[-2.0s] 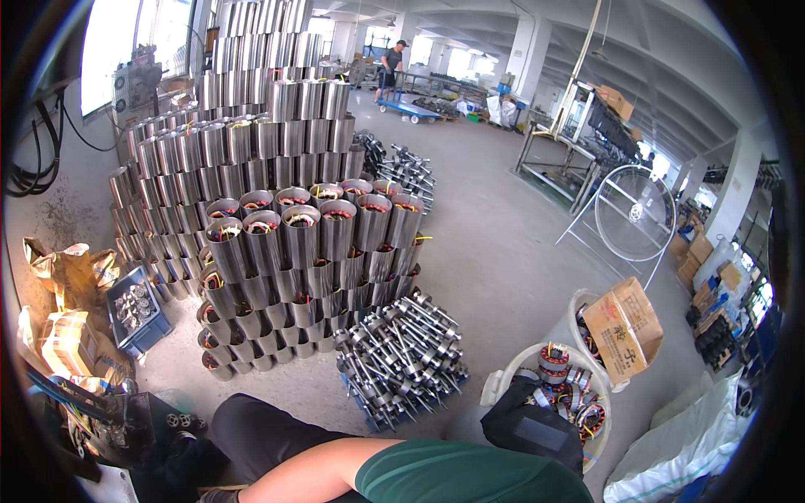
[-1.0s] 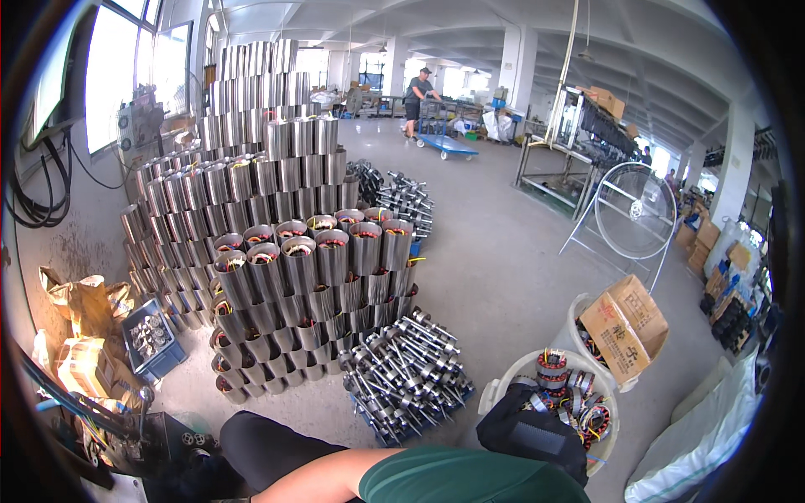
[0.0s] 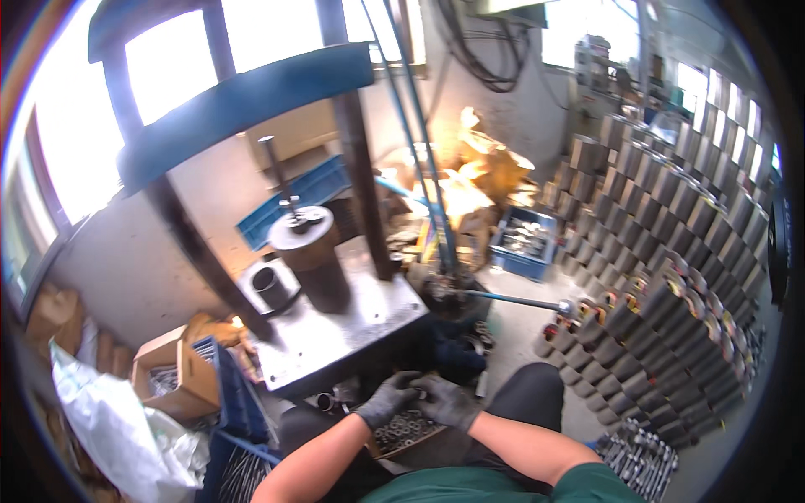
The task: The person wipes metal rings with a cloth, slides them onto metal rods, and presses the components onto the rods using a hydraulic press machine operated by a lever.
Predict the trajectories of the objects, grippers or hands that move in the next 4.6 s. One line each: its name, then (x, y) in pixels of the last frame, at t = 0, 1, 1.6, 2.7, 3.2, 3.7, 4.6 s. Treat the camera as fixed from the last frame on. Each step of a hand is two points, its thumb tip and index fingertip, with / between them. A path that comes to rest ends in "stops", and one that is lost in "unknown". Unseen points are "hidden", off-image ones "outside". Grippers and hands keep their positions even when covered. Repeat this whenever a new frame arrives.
steel shaft with ring: (279, 176) (296, 178) (252, 231) (334, 294) (359, 196) (385, 280) (384, 273)
left hand: (420, 391)/(421, 375) (312, 191)/(305, 199) (284, 231)/(279, 221) (324, 316)/(317, 298) (316, 305)/(311, 296) (329, 306)/(325, 298) (389, 293)/(392, 288)
right hand: (416, 400)/(414, 384) (322, 214)/(324, 205) (319, 215)/(321, 209) (324, 312)/(327, 302) (351, 190)/(349, 182) (378, 294)/(382, 284) (403, 283)/(398, 275)

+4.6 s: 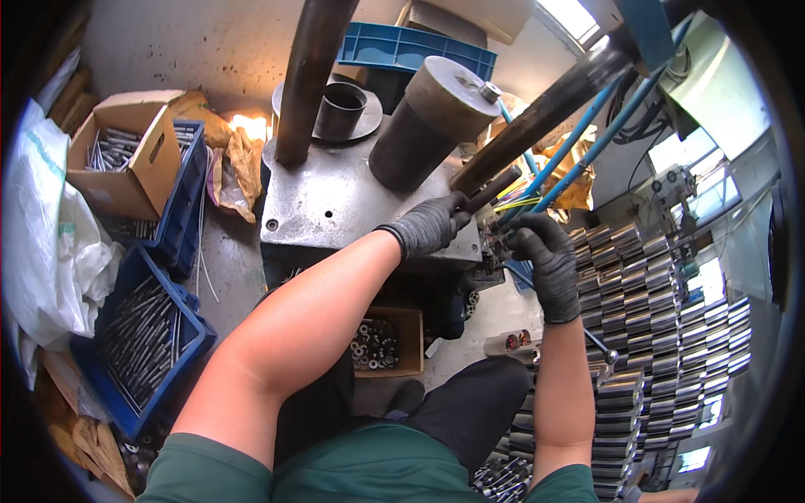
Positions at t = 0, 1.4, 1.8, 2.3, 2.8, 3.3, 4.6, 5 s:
steel shaft with ring: (484, 199) outside (460, 2) (485, 11) (490, 18) (512, 28) (504, 24) (503, 24)
blue press lever with ball knob: (595, 341) (570, 307) (572, 306) (571, 303) (566, 302) (581, 264) (548, 317) (550, 317)
left hand: (468, 219)/(467, 214) (456, 4)/(449, 7) (478, 19)/(471, 23) (498, 32)/(491, 33) (496, 40)/(489, 39) (515, 50)/(499, 43) (508, 45)/(495, 43) (508, 47)/(492, 41)
right hand: (522, 231)/(517, 219) (574, 331)/(571, 329) (573, 333)/(570, 334) (574, 335)/(573, 325) (566, 335)/(566, 321) (639, 220)/(652, 208) (544, 377)/(543, 375) (551, 374)/(543, 369)

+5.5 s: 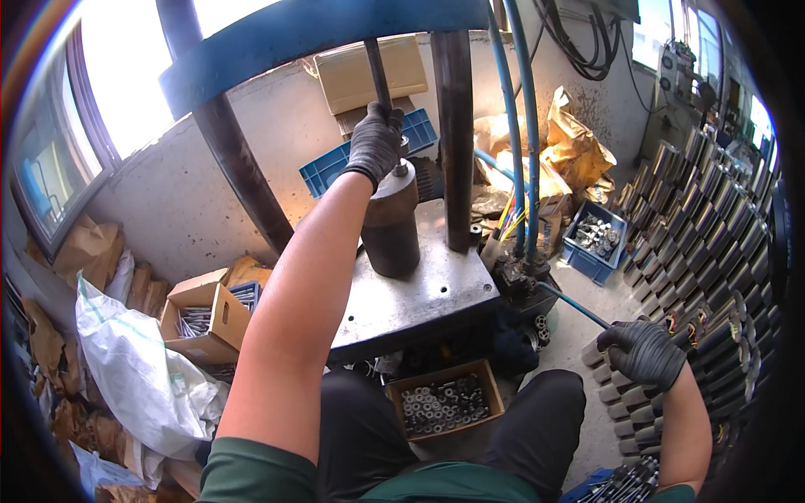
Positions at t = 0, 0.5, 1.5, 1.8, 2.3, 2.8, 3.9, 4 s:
steel shaft with ring: (382, 98) (390, 98) (387, 97) (384, 98) (384, 99) (324, 105) hidden hidden
blue press lever with ball knob: (579, 308) (583, 262) (580, 316) (581, 316) (577, 306) (560, 206) (607, 310) (607, 310)
left hand: (398, 112)/(389, 116) (403, 112)/(392, 115) (399, 114)/(394, 117) (397, 114)/(392, 118) (399, 116)/(393, 121) (338, 125)/(343, 122) (361, 278)/(376, 282) (362, 285)/(377, 290)
right hand: (610, 353)/(605, 344) (627, 182)/(625, 174) (608, 373)/(604, 366) (607, 370)/(603, 365) (613, 343)/(608, 333) (550, 129)/(558, 146) (590, 317)/(598, 305) (568, 325)/(576, 314)

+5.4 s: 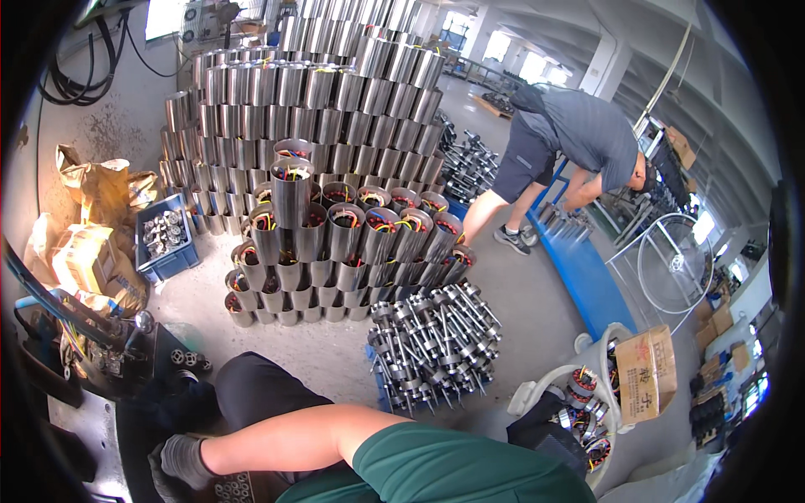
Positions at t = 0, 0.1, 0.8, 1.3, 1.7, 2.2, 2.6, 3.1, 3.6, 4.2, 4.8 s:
left hand: (150, 459)/(164, 449) (151, 454)/(166, 442) (174, 437)/(187, 431) (176, 421)/(194, 416) (192, 428)/(198, 419) (187, 434)/(190, 427) (190, 439)/(192, 431) (183, 433)/(184, 423) (174, 434)/(177, 425) (170, 432)/(179, 425) (167, 429)/(164, 419)
right hand: (194, 474)/(187, 465) (183, 476)/(174, 468) (209, 464)/(204, 455) (207, 443)/(203, 435) (203, 441)/(195, 430) (194, 443)/(185, 432) (198, 445)/(187, 434) (193, 440)/(182, 428) (188, 442)/(178, 429) (180, 444)/(171, 430) (157, 422)/(157, 419)

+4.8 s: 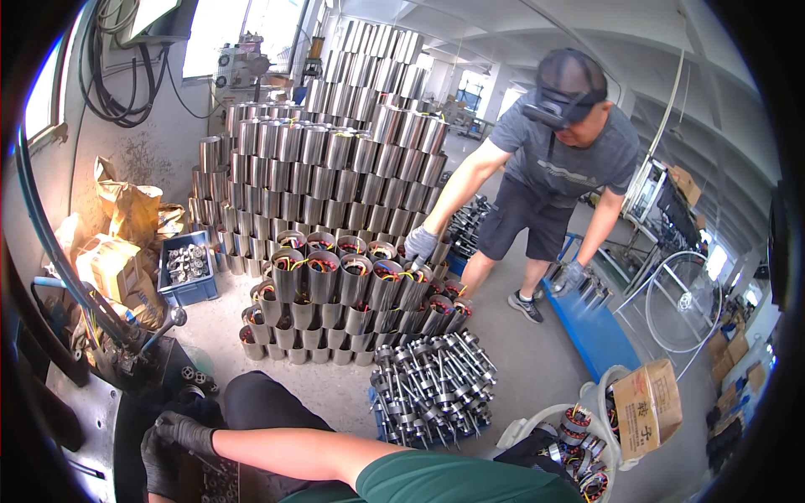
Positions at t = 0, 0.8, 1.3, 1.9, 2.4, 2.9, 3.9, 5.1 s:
steel shaft with ring: hidden (358, 310) (487, 340) (459, 357) hidden hidden hidden hidden
left hand: (163, 434)/(161, 426) (187, 445)/(185, 434) (200, 475)/(195, 469) (208, 484)/(208, 474) (203, 461)/(206, 460) (218, 472)/(209, 465) (226, 474)/(223, 473) (239, 473)/(234, 457)
right hand: (154, 425)/(155, 423) (362, 302)/(351, 301) (463, 317)/(463, 311) (432, 367)/(454, 344) stops

